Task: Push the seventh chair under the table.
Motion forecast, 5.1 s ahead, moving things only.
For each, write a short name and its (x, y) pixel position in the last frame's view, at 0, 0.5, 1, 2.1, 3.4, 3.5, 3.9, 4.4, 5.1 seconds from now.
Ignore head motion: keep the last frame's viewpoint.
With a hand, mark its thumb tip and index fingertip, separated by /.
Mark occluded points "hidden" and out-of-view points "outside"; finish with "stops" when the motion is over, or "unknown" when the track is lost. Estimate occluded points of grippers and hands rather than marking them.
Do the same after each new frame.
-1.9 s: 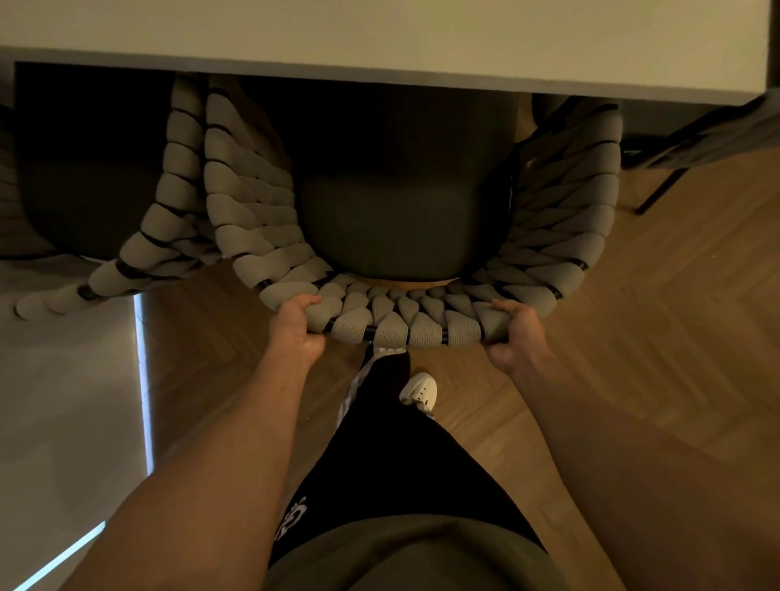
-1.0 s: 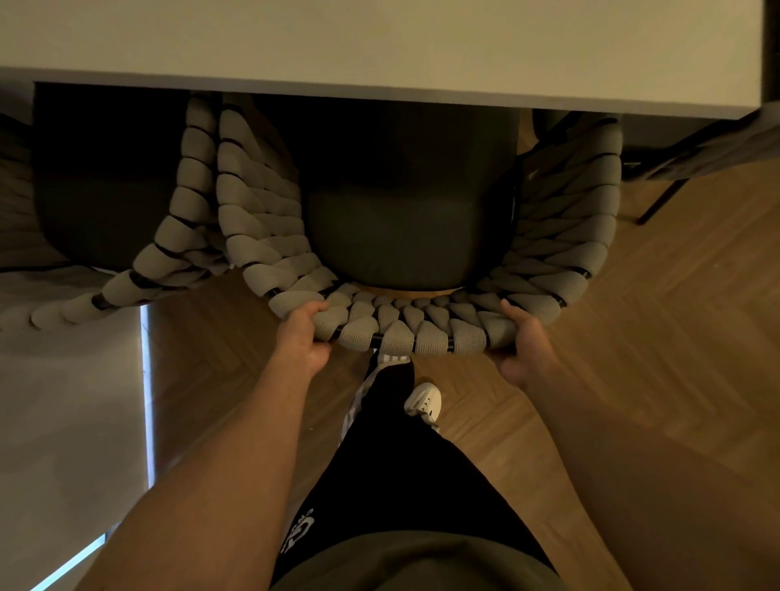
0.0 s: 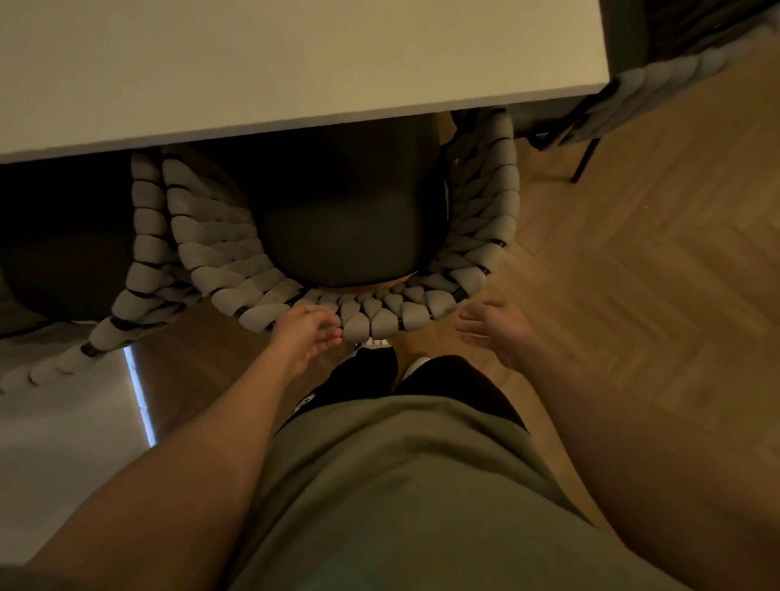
woven chair with gray seat: (658, 55) (658, 55) (658, 55) (658, 55) (658, 55) (658, 55) (658, 55) outside (524, 58)
left hand: (328, 315)/(331, 312) (481, 266)/(481, 267) (648, 231)/(651, 233) outside outside outside outside outside/(739, 5) outside
right hand: (465, 308)/(463, 309) (583, 309)/(576, 312) (739, 286)/(724, 289) outside outside outside outside outside outside

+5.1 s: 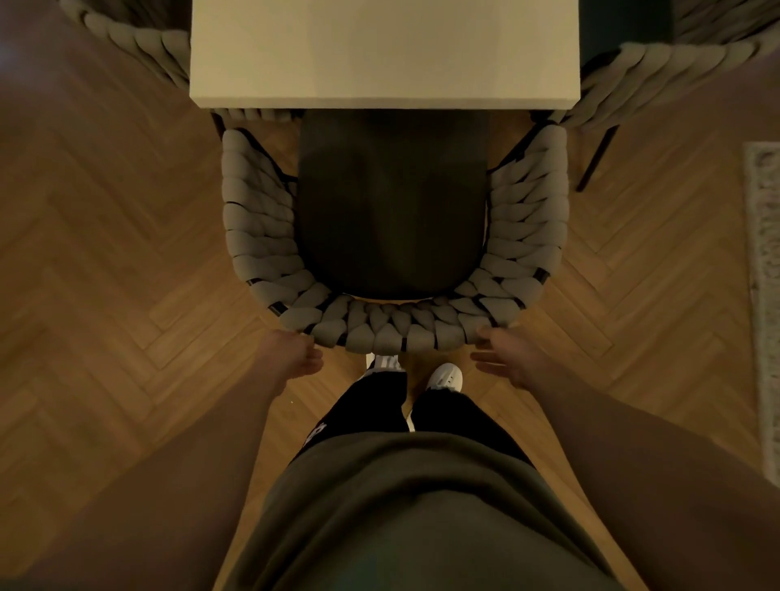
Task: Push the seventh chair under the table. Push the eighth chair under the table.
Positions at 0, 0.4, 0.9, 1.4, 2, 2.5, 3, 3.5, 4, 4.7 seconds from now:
woven chair with green seat: (652, 49) (652, 49) (652, 49) (652, 49) (652, 49) (652, 49) (652, 49) (652, 49) outside outside
left hand: (313, 341)/(317, 345) (380, 330)/(383, 330) (534, 310)/(537, 317) (647, 269)/(653, 275) (759, 131)/(755, 139) outside outside outside outside (772, 10)/(750, 30)
right hand: (476, 329)/(480, 330) (494, 361)/(491, 359) (628, 370)/(625, 374) (737, 327)/(726, 327) outside outside outside outside outside outside

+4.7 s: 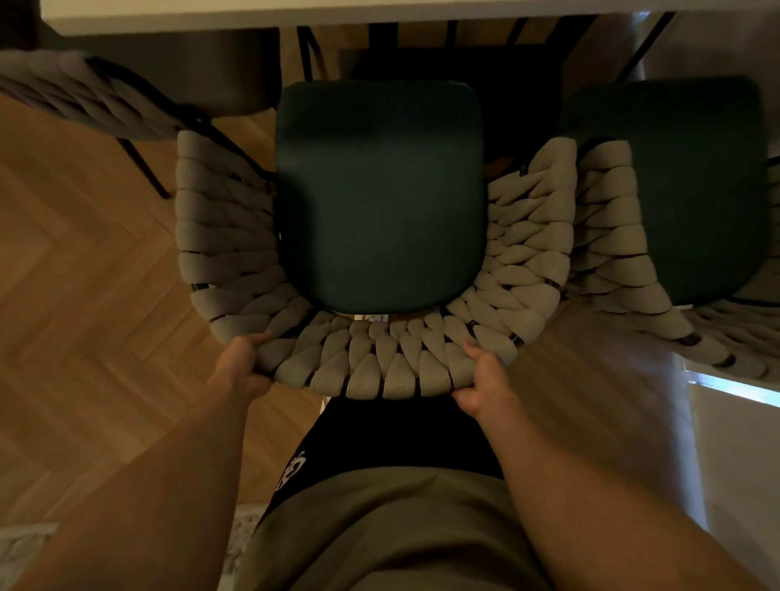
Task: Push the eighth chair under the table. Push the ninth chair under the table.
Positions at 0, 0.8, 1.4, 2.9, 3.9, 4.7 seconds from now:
woven chair with green seat: (380, 232) (389, 195) (391, 164) (393, 169) (399, 164) (399, 164)
left hand: (275, 333)/(277, 328) (293, 297)/(282, 285) (287, 240)/(275, 237) (296, 267)/(301, 267) (580, 369)/(580, 371) (700, 334)/(686, 344)
right hand: (454, 341)/(448, 342) (475, 305)/(480, 297) (471, 240)/(476, 242) (472, 270)/(471, 273) (660, 439)/(659, 437) outside

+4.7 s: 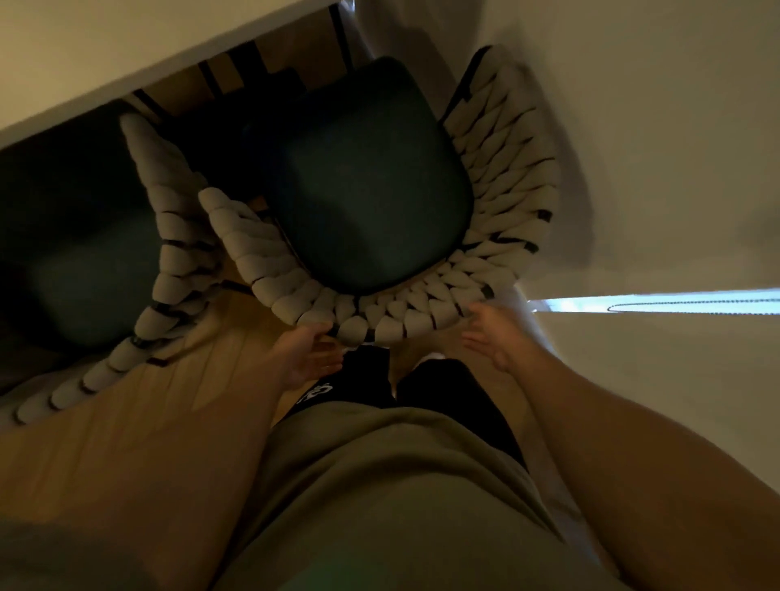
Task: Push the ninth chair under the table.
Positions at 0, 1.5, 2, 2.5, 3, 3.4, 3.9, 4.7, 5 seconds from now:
woven chair with green seat: (384, 201) (380, 199) (358, 170) (345, 144) (345, 144) (352, 145) stops
left hand: (332, 328)/(336, 337) (347, 313)/(328, 313) (321, 269)/(304, 273) (293, 223)/(277, 231) (282, 224)/(267, 236) (233, 260)/(248, 278) (142, 323)/(170, 338) (22, 405)/(57, 413) outside
right hand: (464, 303)/(469, 311) (502, 244)/(497, 240) (470, 204)/(463, 204) (447, 158)/(442, 170) (451, 160)/(451, 171) (449, 162)/(458, 181) (279, 277)/(310, 291) (147, 319)/(203, 313) (128, 329)/(167, 314)

